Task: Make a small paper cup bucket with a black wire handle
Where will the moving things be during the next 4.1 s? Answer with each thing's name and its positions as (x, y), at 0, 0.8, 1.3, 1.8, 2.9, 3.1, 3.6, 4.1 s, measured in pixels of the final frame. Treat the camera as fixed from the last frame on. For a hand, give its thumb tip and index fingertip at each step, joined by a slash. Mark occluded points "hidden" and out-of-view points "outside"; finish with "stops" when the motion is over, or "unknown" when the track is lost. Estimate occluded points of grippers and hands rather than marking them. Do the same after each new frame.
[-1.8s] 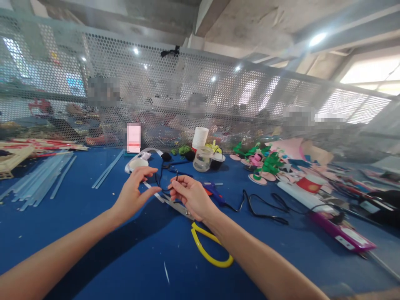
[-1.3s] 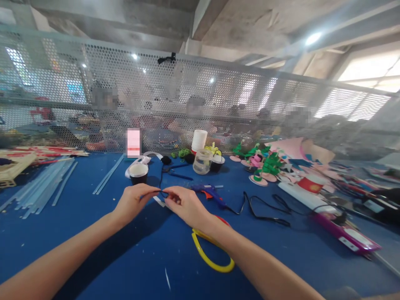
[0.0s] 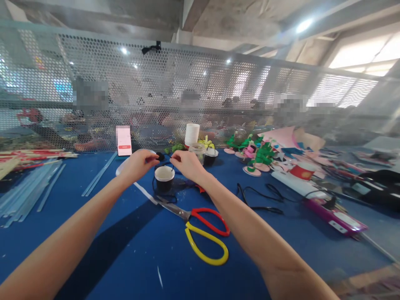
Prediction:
left hand: (158, 161)/(158, 159) (165, 161)/(163, 163) (160, 166)/(158, 169) (156, 169)/(156, 169) (158, 183)/(157, 176) (157, 183)/(157, 177) (156, 183)/(156, 177) (156, 174)/(157, 171)
right hand: (172, 160)/(171, 163) (173, 162)/(172, 165) (170, 166)/(168, 168) (173, 168)/(168, 168) (172, 174)/(170, 173) (172, 174)/(171, 176) (172, 174)/(170, 175) (169, 170)/(168, 169)

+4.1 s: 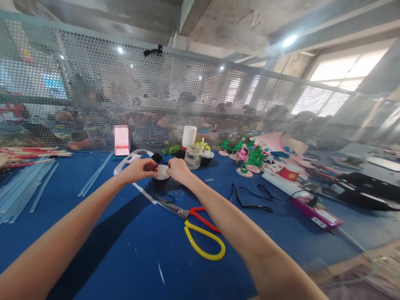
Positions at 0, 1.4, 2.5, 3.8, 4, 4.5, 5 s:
short black wire: (162, 164) (164, 189) (154, 200) (154, 201) (154, 201) (154, 200) (152, 197)
blue hot glue gun: hidden (197, 182) (193, 196) (193, 197) (192, 199) (195, 193) (195, 192)
left hand: (157, 174)/(157, 171) (161, 193)/(162, 198) (151, 212)/(156, 213) (152, 213)/(156, 216) (152, 213)/(156, 215) (151, 209)/(155, 212) (149, 201)/(151, 206)
right hand: (169, 171)/(168, 169) (205, 188)/(205, 181) (182, 206)/(186, 211) (183, 208)/(191, 213) (183, 210)/(191, 214) (184, 204)/(191, 212) (184, 204)/(190, 211)

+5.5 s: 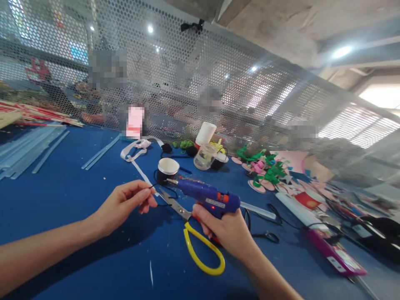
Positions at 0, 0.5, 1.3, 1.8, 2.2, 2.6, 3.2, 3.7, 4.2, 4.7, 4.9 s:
short black wire: (157, 187) (157, 187) (149, 178) (141, 176) stops
blue hot glue gun: (208, 194) (209, 196) (206, 195) (205, 199) (204, 199) (203, 200) (203, 200) (201, 202) (205, 199) (204, 201) (202, 203)
left hand: (154, 191)/(154, 196) (154, 191)/(155, 195) (150, 185)/(150, 187) (140, 182)/(143, 180) stops

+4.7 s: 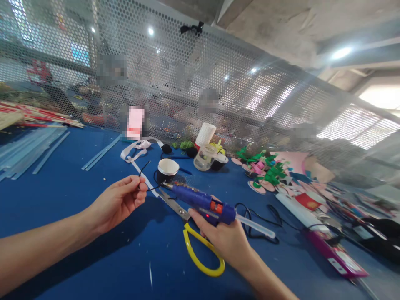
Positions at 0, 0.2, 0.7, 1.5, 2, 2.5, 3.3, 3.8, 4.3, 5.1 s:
short black wire: (141, 176) (141, 176) (142, 176) (141, 176) (141, 176) (141, 175) (141, 176) (142, 176) (144, 171) (168, 165)
blue hot glue gun: (203, 202) (201, 203) (204, 197) (203, 201) (206, 198) (204, 199) (208, 194) (217, 181) stops
left hand: (139, 182)/(143, 181) (140, 182)/(143, 181) (141, 183)/(145, 183) (140, 182)/(143, 181) (140, 182)/(143, 181) (140, 181)/(144, 181) (140, 181)/(143, 182) (141, 180)/(144, 182) (143, 173)/(146, 177) (164, 170)/(165, 176)
right hand: (192, 209)/(191, 213) (191, 209)/(191, 215) (193, 209)/(196, 217) (191, 210)/(192, 212) (193, 207)/(196, 216) (191, 208)/(196, 219) (194, 203)/(191, 214) (205, 191)/(204, 198) (213, 181)/(218, 192) (215, 182)/(219, 188)

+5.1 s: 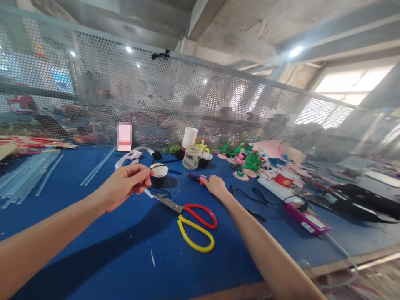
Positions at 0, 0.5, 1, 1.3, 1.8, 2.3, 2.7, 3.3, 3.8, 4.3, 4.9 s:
black paper cup with white inside: (159, 175) (159, 175) (159, 175) (159, 175) (159, 175) (159, 175) (159, 175) (159, 175) (158, 176) (161, 177) (166, 181)
short black wire: (154, 167) (161, 174) (160, 158) (161, 156) (161, 159) (161, 160) (160, 162) (160, 162) (161, 163) (162, 164) (163, 174)
left hand: (151, 172)/(153, 176) (163, 175)/(157, 183) (158, 155)/(159, 156) (159, 155)/(158, 157) (159, 157)/(157, 159) (159, 159)/(156, 162) (157, 161)/(154, 164) (157, 163)/(155, 165) (155, 173)/(156, 167) (153, 177)/(155, 172) (155, 190)/(154, 190)
right hand: (202, 178)/(207, 183) (166, 173)/(166, 174) (168, 157)/(167, 158) (166, 158)/(166, 159) (166, 158)/(166, 160) (166, 161)/(166, 162) (165, 163)/(164, 165) (166, 164)/(165, 164) (166, 164)/(164, 165) (168, 165)/(166, 166) (180, 168)/(174, 171)

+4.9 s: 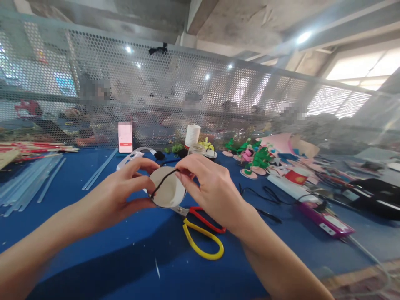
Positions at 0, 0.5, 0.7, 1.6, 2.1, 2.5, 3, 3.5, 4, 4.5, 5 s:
short black wire: (163, 179) (165, 185) (165, 186) (167, 189) (168, 192) (168, 193) (168, 195) (167, 193) (167, 191) (167, 191) (164, 188)
right hand: (181, 172)/(175, 175) (184, 177)/(177, 179) (182, 181)/(176, 173) (178, 178)/(174, 182) (180, 182)/(172, 181) (179, 182)/(172, 182) (177, 181)/(171, 182) (177, 180)/(173, 183) (178, 180)/(173, 182) (179, 180)/(173, 182) (171, 183)/(171, 181)

